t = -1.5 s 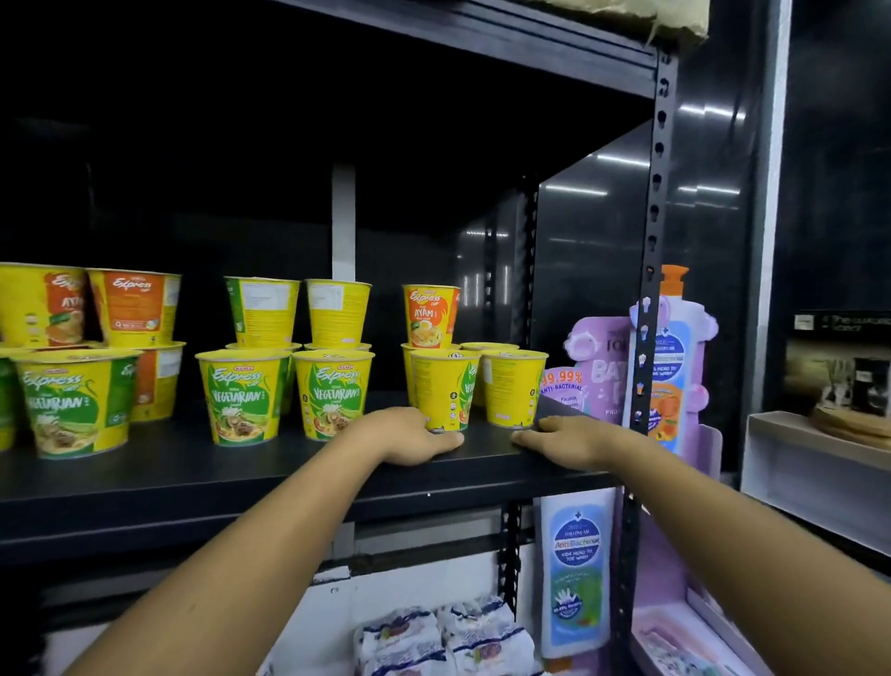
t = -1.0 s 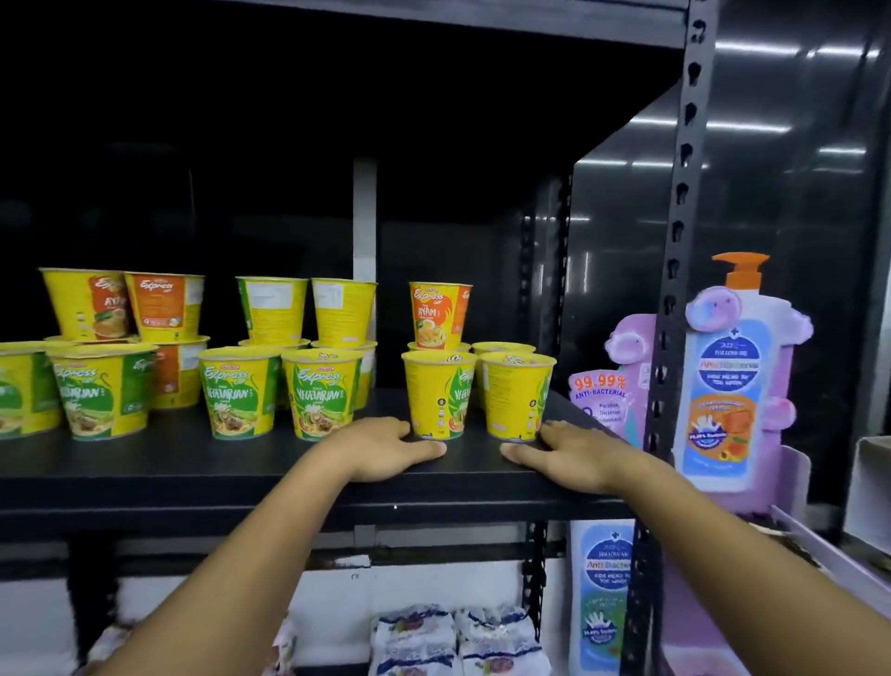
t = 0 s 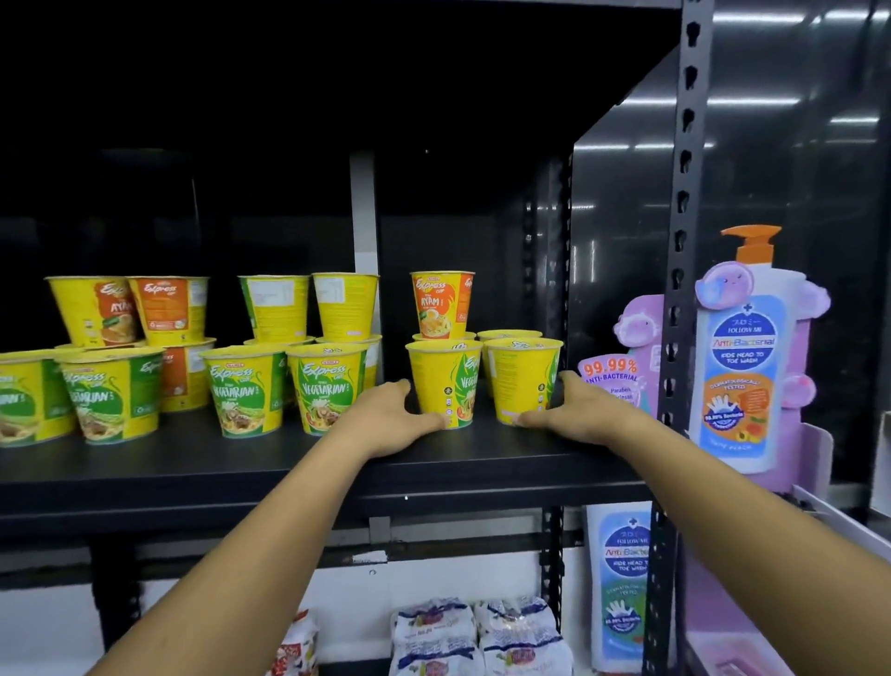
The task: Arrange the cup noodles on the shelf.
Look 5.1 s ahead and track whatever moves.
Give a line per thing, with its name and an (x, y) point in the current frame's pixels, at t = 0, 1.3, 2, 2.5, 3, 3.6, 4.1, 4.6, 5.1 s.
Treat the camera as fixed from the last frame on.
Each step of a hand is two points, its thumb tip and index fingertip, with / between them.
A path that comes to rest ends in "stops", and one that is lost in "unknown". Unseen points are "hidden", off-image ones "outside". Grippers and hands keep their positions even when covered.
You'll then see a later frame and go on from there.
yellow-green vegetarian noodle cup: (444, 383) (446, 383) (447, 383) (447, 383) (448, 383) (446, 383) (446, 384) (430, 366) (505, 295)
left hand: (449, 418)/(417, 388) (456, 400)/(428, 360) (458, 412)/(431, 378) (458, 409)/(430, 377) (457, 409)/(430, 376) (460, 409)/(428, 374) (464, 397)/(423, 357) (449, 381)/(407, 334) (525, 307)/(487, 269)
right hand: (514, 420)/(548, 388) (520, 407)/(538, 364) (520, 417)/(539, 373) (517, 421)/(540, 370) (515, 415)/(537, 379) (517, 409)/(537, 385) (528, 424)/(554, 414) stops

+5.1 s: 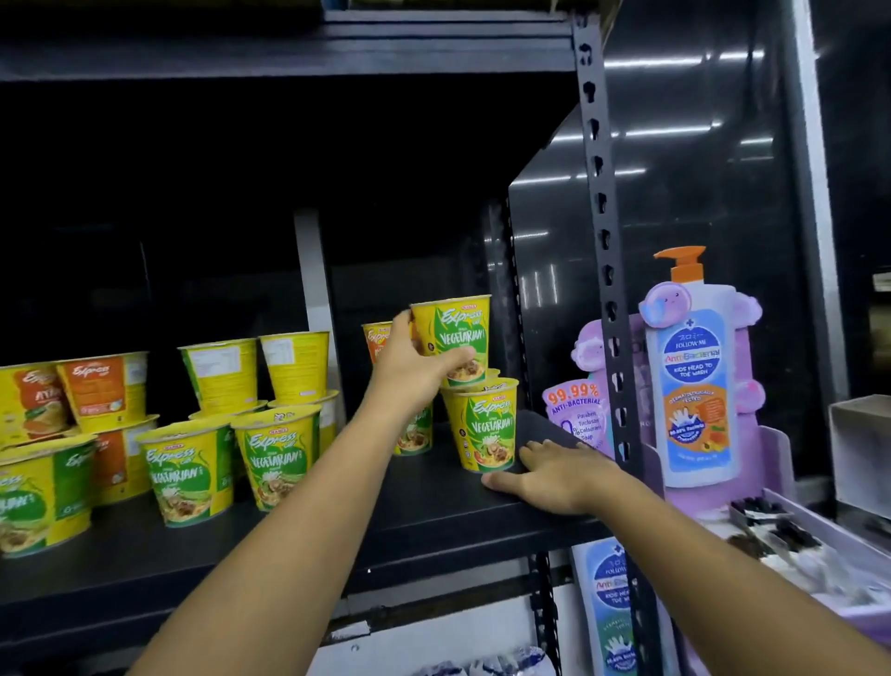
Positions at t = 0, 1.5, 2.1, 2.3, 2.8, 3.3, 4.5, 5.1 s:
yellow-green vegetarian noodle cup: (454, 340) (473, 346) (473, 346) (473, 346) (517, 341) (526, 340) stops
yellow-green vegetarian noodle cup: (483, 425) (483, 425) (481, 427) (482, 428) (525, 422) (534, 415) stops
left hand: (472, 351)/(433, 317) (450, 467)/(429, 433) (457, 478)/(436, 461) (457, 479)/(438, 463) (456, 478)/(438, 461) (457, 478)/(439, 462) (450, 477)/(438, 471) (430, 471)/(433, 481)
right hand: (484, 475)/(518, 455) (480, 472)/(512, 458) (482, 452)/(525, 404) (463, 448)/(500, 404) (506, 438)/(541, 404) (516, 431)/(551, 407) (501, 442)/(514, 417) (450, 489)/(455, 466)

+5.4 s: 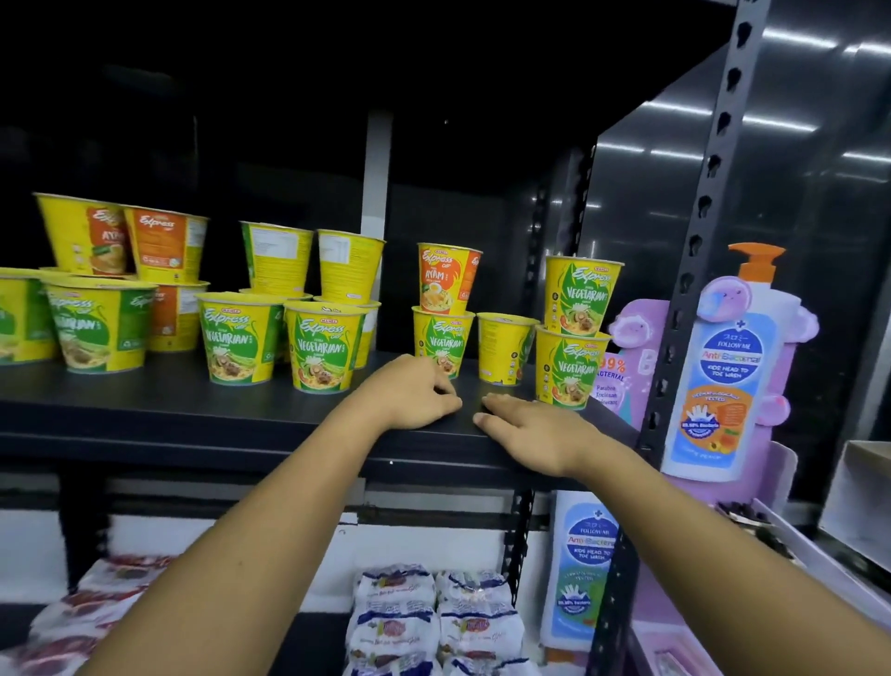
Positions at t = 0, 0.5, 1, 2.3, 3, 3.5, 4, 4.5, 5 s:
yellow-green vegetarian noodle cup: (241, 337) (241, 337) (241, 337) (221, 331) (289, 245) (316, 265) stops
left hand: (459, 398)/(458, 407) (422, 415)/(414, 401) (267, 402)/(271, 405) (235, 338)/(216, 301) (302, 249)/(282, 225) (325, 268)/(305, 244) (324, 273)/(303, 243) (320, 272)/(299, 240) (271, 348)/(275, 310)
right hand: (476, 413)/(481, 400) (475, 413)/(465, 396) (346, 402)/(364, 394) (286, 370)/(338, 353) stops

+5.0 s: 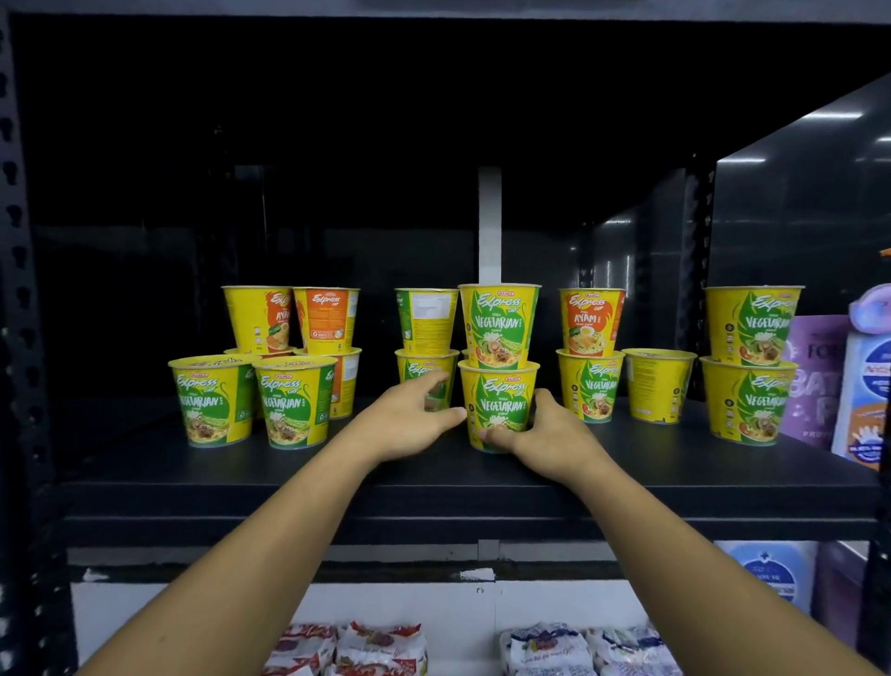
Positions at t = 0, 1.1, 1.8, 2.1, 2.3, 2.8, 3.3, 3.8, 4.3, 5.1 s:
yellow-green vegetarian noodle cup: (498, 326) (556, 328) (776, 330) (795, 329) (819, 329) (833, 329) (839, 331) (839, 331) (839, 331) hidden
yellow-green vegetarian noodle cup: (498, 407) (555, 420) (770, 428) (792, 426) (812, 428) (827, 429) (833, 432) (833, 432) (833, 432) hidden
left hand: (465, 411)/(450, 371) (492, 450)/(484, 434) (655, 461)/(644, 445) (655, 463)/(645, 446) (654, 462)/(645, 446) (655, 462)/(644, 447) (655, 462)/(645, 447) (641, 463)/(631, 470) (594, 461)/(591, 464) (283, 467)/(283, 487)
right hand: (482, 429)/(517, 408) (541, 445)/(571, 413) (750, 455)/(787, 437) (763, 449)/(810, 442) (775, 452)/(831, 437) (789, 452)/(881, 422) (794, 447)/(840, 433) (669, 461)/(662, 446) (616, 465)/(609, 449) (328, 465)/(360, 432)

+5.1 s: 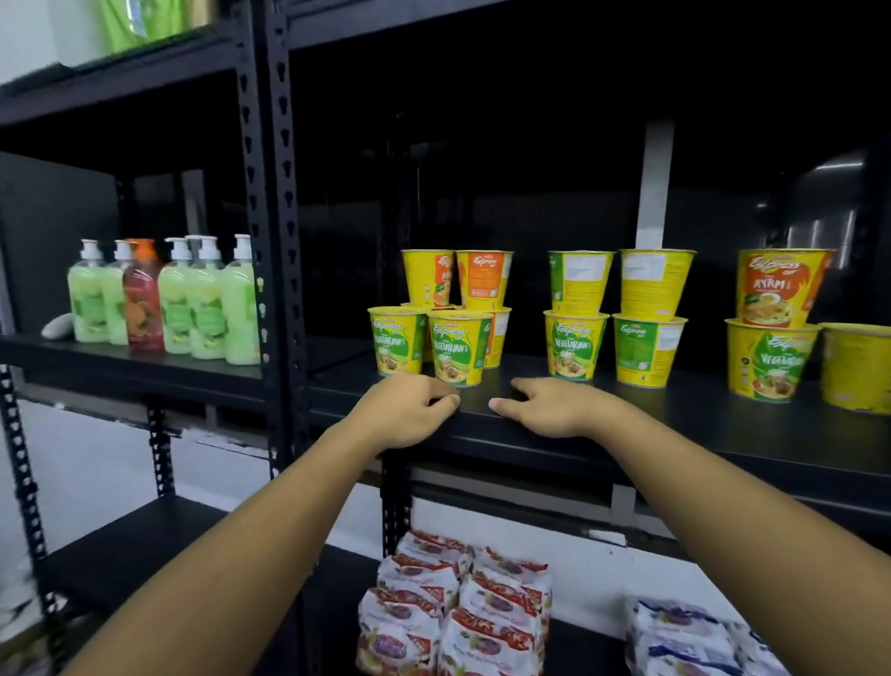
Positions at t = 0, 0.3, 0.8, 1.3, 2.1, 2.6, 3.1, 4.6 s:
yellow-green vegetarian noodle cup: (398, 342) (398, 342) (398, 342) (398, 342) (398, 342) (401, 342) (404, 342) (458, 282)
left hand: (454, 394)/(452, 412) (416, 386)/(422, 387) (412, 383)/(424, 376) (410, 382)/(422, 381) (402, 374)/(408, 380) (406, 344)/(355, 302) (414, 339)/(404, 300) (473, 263)/(457, 251)
right hand: (489, 397)/(512, 377) (450, 387)/(488, 376) (451, 387)/(484, 375) (451, 387)/(482, 378) (432, 358)/(472, 343) (432, 357)/(471, 339) (434, 357)/(473, 339) (431, 360)/(464, 339)

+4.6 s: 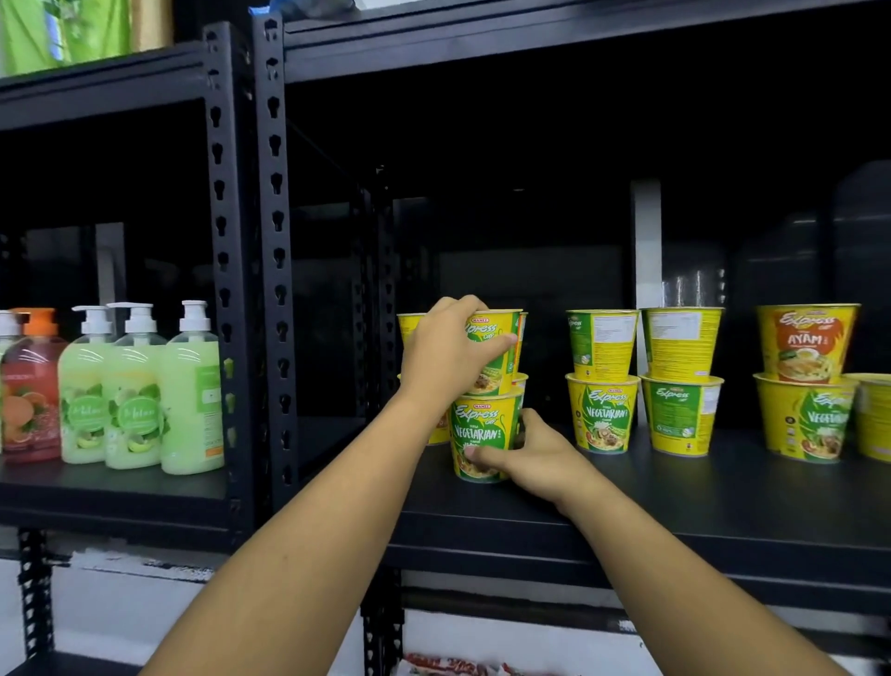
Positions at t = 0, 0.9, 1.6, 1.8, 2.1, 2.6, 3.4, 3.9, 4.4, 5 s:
yellow-green vegetarian noodle cup: (486, 351) (482, 351) (488, 351) (511, 351) (593, 354) (813, 355) outside outside outside outside
yellow-green vegetarian noodle cup: (486, 435) (481, 435) (488, 436) (511, 441) (595, 456) (822, 471) outside outside outside outside
left hand: (513, 330)/(487, 316) (447, 463)/(444, 451) (468, 476)/(450, 480) (464, 475)/(453, 477) (483, 489)/(478, 473) (730, 510)/(712, 488) outside outside outside outside
right hand: (465, 452)/(493, 418) (465, 449)/(495, 418) (468, 451)/(502, 416) (492, 458)/(527, 423) (575, 481)/(599, 435) (797, 493)/(814, 460) outside outside outside outside

